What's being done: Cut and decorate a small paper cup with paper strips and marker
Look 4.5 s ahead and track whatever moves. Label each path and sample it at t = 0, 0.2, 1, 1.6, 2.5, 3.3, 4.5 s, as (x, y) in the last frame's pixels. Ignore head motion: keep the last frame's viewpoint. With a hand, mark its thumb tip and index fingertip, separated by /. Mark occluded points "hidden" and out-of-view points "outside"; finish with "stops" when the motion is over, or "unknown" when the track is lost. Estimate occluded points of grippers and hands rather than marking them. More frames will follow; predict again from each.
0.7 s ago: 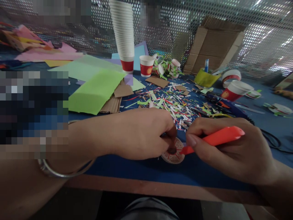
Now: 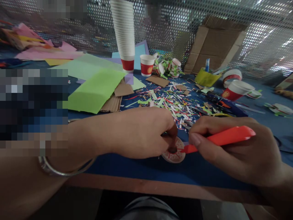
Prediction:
orange marker: (219, 139) (215, 137) (234, 136) (219, 139) (205, 140) (211, 147) (208, 143)
left hand: (166, 142)/(172, 154) (167, 143)/(173, 154) (172, 147)/(170, 146) (168, 117)/(165, 117) (170, 166)/(175, 138) (169, 163)/(172, 141) (172, 165)/(172, 140)
right hand: (189, 137)/(194, 150) (189, 135)/(195, 149) (202, 131)/(211, 149) (191, 136)/(194, 146) (181, 140)/(184, 149) (185, 146)/(188, 156) (184, 140)/(185, 150)

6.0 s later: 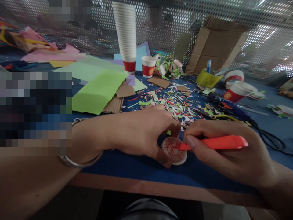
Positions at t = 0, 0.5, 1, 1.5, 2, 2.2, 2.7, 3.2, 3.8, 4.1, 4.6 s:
orange marker: (212, 144) (217, 147) (210, 140) (214, 144) (220, 144) (211, 143) (208, 144) (210, 137) (212, 144) (209, 145) (211, 142)
right hand: (187, 140)/(192, 151) (191, 143)/(194, 154) (187, 135)/(190, 147) (189, 141)/(193, 151) (192, 140)/(194, 150) (185, 143)/(187, 151) (183, 143)/(185, 150) (188, 134)/(190, 145) (185, 139)/(188, 151) (183, 144)/(185, 153) (187, 139)/(189, 149)

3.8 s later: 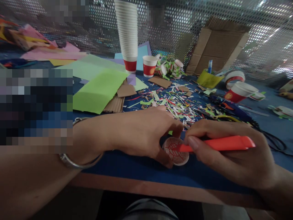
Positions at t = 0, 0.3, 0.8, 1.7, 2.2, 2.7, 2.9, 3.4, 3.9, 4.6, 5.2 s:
small cut paper cup with red pattern and purple strips: (176, 152) (176, 152) (176, 151) (177, 151) (177, 151) (177, 151) (177, 151) (176, 151) (177, 140) (177, 143) (174, 152)
orange marker: (215, 145) (213, 146) (214, 143) (218, 146) (216, 146) (218, 142) (219, 141) (226, 140) (275, 114) (262, 97) (265, 89)
left hand: (173, 165)/(175, 145) (172, 164)/(172, 145) (172, 162)/(174, 143) (174, 163)/(172, 144) (174, 163)/(171, 145) (174, 163)/(175, 143) (172, 164)/(175, 144) (172, 165)/(174, 142) (172, 152)/(174, 132) (188, 143)/(169, 126) (182, 173)/(171, 136)
right hand: (188, 139)/(191, 151) (186, 144)/(187, 153) (189, 139)/(191, 149) (190, 144)/(193, 155) (189, 144)/(193, 154) (192, 139)/(198, 150) (193, 138)/(200, 150) (197, 136)/(201, 147) (252, 97)/(231, 104) (230, 97)/(224, 86) (232, 94)/(230, 81)

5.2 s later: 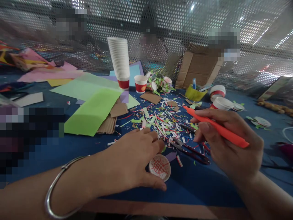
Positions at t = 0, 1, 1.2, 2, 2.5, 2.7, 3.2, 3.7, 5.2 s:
small cut paper cup with red pattern and purple strips: (159, 168) (159, 168) (159, 168) (159, 168) (159, 168) (159, 175) (168, 142) (161, 129) (156, 118)
orange marker: (215, 126) (171, 131) (164, 132) (139, 132) (134, 151) stops
left hand: (166, 191)/(159, 155) (173, 139)/(166, 128) (169, 131)/(163, 123) (143, 130)/(134, 132) (165, 204)/(157, 162) (159, 192)/(161, 164) (168, 154)/(173, 128) (170, 128)/(164, 127) (163, 119)/(160, 114)
right hand: (199, 124)/(196, 114) (174, 145)/(160, 120) (171, 146)/(159, 120) (175, 143)/(176, 148) (172, 152)/(172, 156) (172, 152)/(172, 155) (174, 140)/(176, 145) (183, 129)/(182, 132) (201, 118)/(205, 122)

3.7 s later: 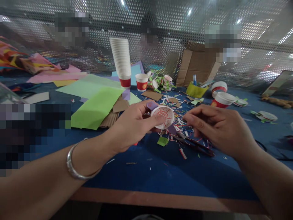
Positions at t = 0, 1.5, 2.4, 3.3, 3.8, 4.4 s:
small cut paper cup with red pattern and purple strips: (163, 117) (157, 108) (159, 109) (160, 115) (159, 117) (158, 119)
blue hot glue gun: (220, 115) (220, 115) (220, 115) (260, 92) (224, 108) (221, 120)
left hand: (172, 116)/(165, 116) (164, 108)/(161, 105) (167, 109)/(162, 107) (159, 117)/(159, 115) unknown
right hand: (184, 117)/(184, 122) (203, 111)/(208, 115) (216, 113)/(218, 119) (263, 89)/(249, 95) (213, 121)/(211, 125) (206, 131)/(202, 137)

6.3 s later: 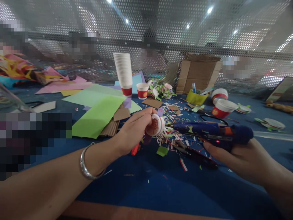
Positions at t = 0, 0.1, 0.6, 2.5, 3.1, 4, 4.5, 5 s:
blue hot glue gun: (217, 133) (218, 133) (220, 140) (213, 135) (214, 118) (218, 130) stops
left hand: (153, 123)/(156, 123) (154, 121)/(154, 125) (156, 118)/(157, 123) (156, 116)/(153, 126) (155, 116)/(154, 125) (157, 118)/(152, 126) unknown
right hand: (205, 144)/(209, 153) (205, 143)/(210, 154) (201, 147)/(196, 141) (201, 140)/(205, 145) (204, 122)/(220, 137) (214, 119)/(227, 127) (164, 150)/(162, 149) (167, 147)/(165, 150)

